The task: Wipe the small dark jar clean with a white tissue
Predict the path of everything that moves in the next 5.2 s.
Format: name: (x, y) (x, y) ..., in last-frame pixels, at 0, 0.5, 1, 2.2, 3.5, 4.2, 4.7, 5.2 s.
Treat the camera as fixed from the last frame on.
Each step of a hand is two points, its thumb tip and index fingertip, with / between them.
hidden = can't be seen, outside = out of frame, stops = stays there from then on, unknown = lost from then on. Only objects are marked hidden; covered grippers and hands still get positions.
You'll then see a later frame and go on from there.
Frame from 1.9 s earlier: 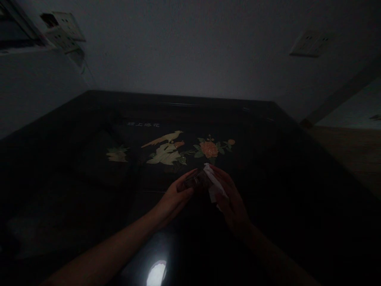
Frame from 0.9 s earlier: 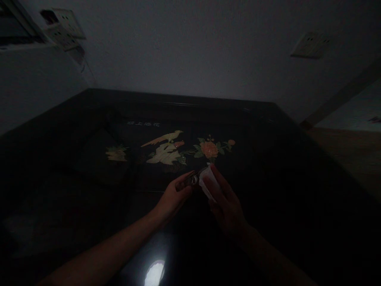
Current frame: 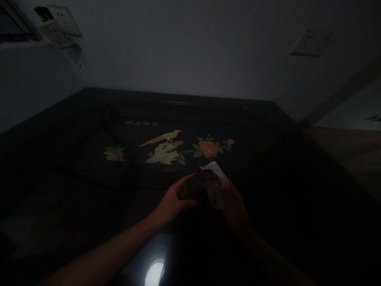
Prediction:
small dark glass jar: (199, 188) (194, 185) (193, 184) (190, 181) (198, 185) (195, 183) (200, 180) (189, 183)
white tissue: (218, 181) (210, 182) (205, 183) (202, 192) (219, 183) (211, 186) (216, 182) (200, 187)
left hand: (198, 206)/(200, 175) (199, 197)/(197, 174) (200, 197)/(195, 176) (198, 190)/(192, 173) (199, 199)/(196, 174) (200, 195)/(195, 177) (195, 187)/(197, 176) (196, 184)/(196, 179)
right hand: (221, 184)/(212, 168) (211, 201)/(208, 177) (208, 201)/(202, 180) (208, 205)/(198, 187) (220, 187)/(211, 171) (213, 197)/(206, 174) (218, 183)/(210, 172) (207, 199)/(197, 183)

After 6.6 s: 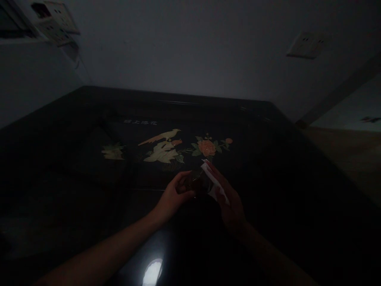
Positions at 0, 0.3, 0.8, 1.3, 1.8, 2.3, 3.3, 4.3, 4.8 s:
small dark glass jar: (195, 183) (198, 182) (196, 182) (187, 180) (198, 182) (197, 182) (197, 181) stops
white tissue: (215, 182) (217, 178) (216, 180) (196, 188) (216, 178) (218, 180) (215, 179) (196, 188) (211, 181)
left hand: (198, 193)/(194, 175) (199, 195)/(197, 175) (198, 195)/(194, 175) (196, 186)/(196, 177) (198, 195)/(198, 175) (198, 194)/(195, 173) (197, 193)/(196, 175) (194, 183)/(196, 177) (194, 186)/(198, 178)
right hand: (215, 190)/(205, 170) (219, 176)/(211, 173) (214, 189)/(208, 167) (203, 205)/(192, 186) (217, 179)/(208, 173) (217, 182)/(208, 172) (218, 177)/(209, 174) (204, 203)/(195, 182) (214, 179)/(204, 169)

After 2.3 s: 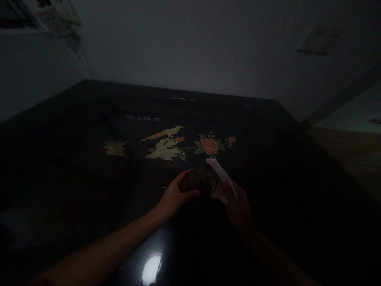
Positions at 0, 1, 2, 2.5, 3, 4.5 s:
white tissue: (221, 180) (219, 178) (200, 188) (214, 180) (207, 183) (211, 182)
left hand: (201, 193)/(197, 171) (200, 193)/(199, 173) (197, 182)/(199, 175) (197, 185)/(200, 177) (196, 182)/(199, 176) (201, 188)/(199, 174)
right hand: (221, 182)/(211, 171) (222, 177)/(212, 173) (207, 203)/(199, 181) (218, 179)/(207, 168) (209, 199)/(207, 173) (212, 195)/(213, 170)

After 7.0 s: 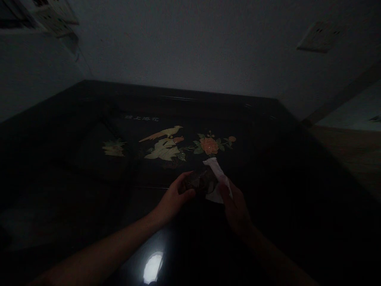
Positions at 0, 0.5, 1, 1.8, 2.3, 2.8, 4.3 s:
small dark glass jar: (198, 181) (201, 183) (188, 181) (200, 182) (196, 182) hidden (192, 182)
white tissue: (218, 179) (222, 176) (200, 190) (219, 177) (216, 183) (199, 190) (207, 181)
right hand: (219, 182)/(209, 167) (221, 179)/(209, 171) (206, 210)/(191, 187) (224, 169)/(213, 176) (214, 192)/(206, 170) (205, 209)/(193, 185) (209, 197)/(205, 172)

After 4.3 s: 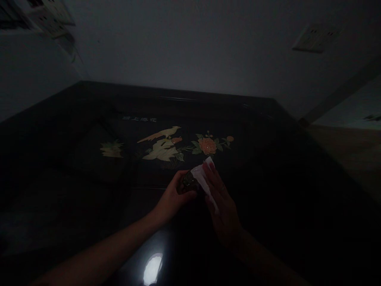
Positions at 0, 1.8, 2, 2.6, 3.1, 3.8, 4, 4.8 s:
small dark glass jar: (190, 182) (190, 183) (192, 183) (196, 182) (197, 179) (200, 175) (201, 179) (193, 185)
white tissue: (205, 181) (206, 184) (198, 190) (218, 179) (220, 175) (219, 178) (224, 178) (208, 198)
right hand: (207, 197)/(203, 172) (206, 204)/(201, 179) (202, 211)/(192, 185) (219, 177)/(207, 177) (223, 171)/(215, 170) (214, 178)/(215, 173) (211, 184)/(217, 175) (208, 198)/(204, 195)

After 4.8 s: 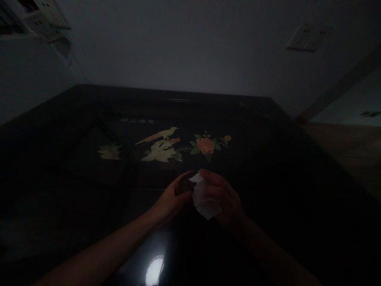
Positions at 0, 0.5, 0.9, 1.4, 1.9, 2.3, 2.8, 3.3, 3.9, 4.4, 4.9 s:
small dark glass jar: (190, 184) (191, 186) (193, 177) (189, 182) (189, 181) (185, 180) (181, 180) (186, 181) (195, 180) (188, 178) (189, 180)
white tissue: (205, 197) (210, 185) (226, 173) (206, 193) (203, 190) (201, 194) (199, 193) (203, 195) (216, 184) (209, 190) (205, 191)
left hand: (193, 192)/(197, 173) (196, 196)/(202, 179) (189, 185)/(197, 175) (193, 191)/(195, 167) (190, 186)/(197, 177) (189, 183)/(195, 175) (189, 181)/(198, 173) (190, 186)/(198, 174) (193, 192)/(194, 169) (193, 188)/(191, 167) (193, 186)/(194, 169)
right hand: (206, 197)/(201, 194) (208, 190)/(202, 172) (226, 173)/(222, 159) (212, 193)/(203, 176) (211, 191)/(202, 173) (208, 195)/(198, 178) (205, 198)/(193, 182) (208, 197)/(200, 179) (214, 181)/(206, 166) (210, 193)/(205, 171) (208, 194)/(204, 173)

